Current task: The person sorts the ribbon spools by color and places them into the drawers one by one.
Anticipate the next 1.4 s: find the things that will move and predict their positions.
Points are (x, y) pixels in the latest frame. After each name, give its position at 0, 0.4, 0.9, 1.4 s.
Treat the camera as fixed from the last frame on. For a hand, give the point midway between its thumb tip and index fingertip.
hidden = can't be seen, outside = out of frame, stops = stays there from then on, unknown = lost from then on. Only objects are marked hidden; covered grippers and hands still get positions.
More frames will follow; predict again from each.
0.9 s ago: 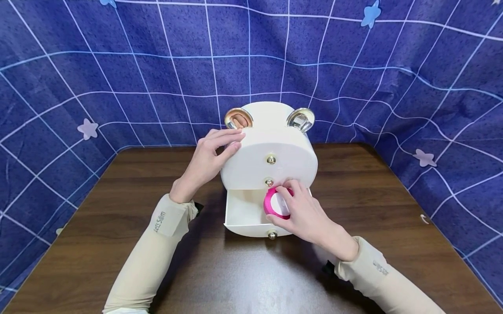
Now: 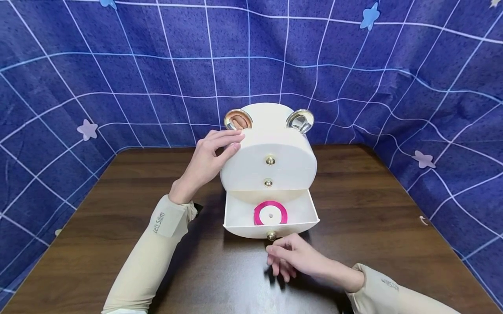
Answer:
right hand: (263, 256) (260, 240) (261, 235) (259, 226)

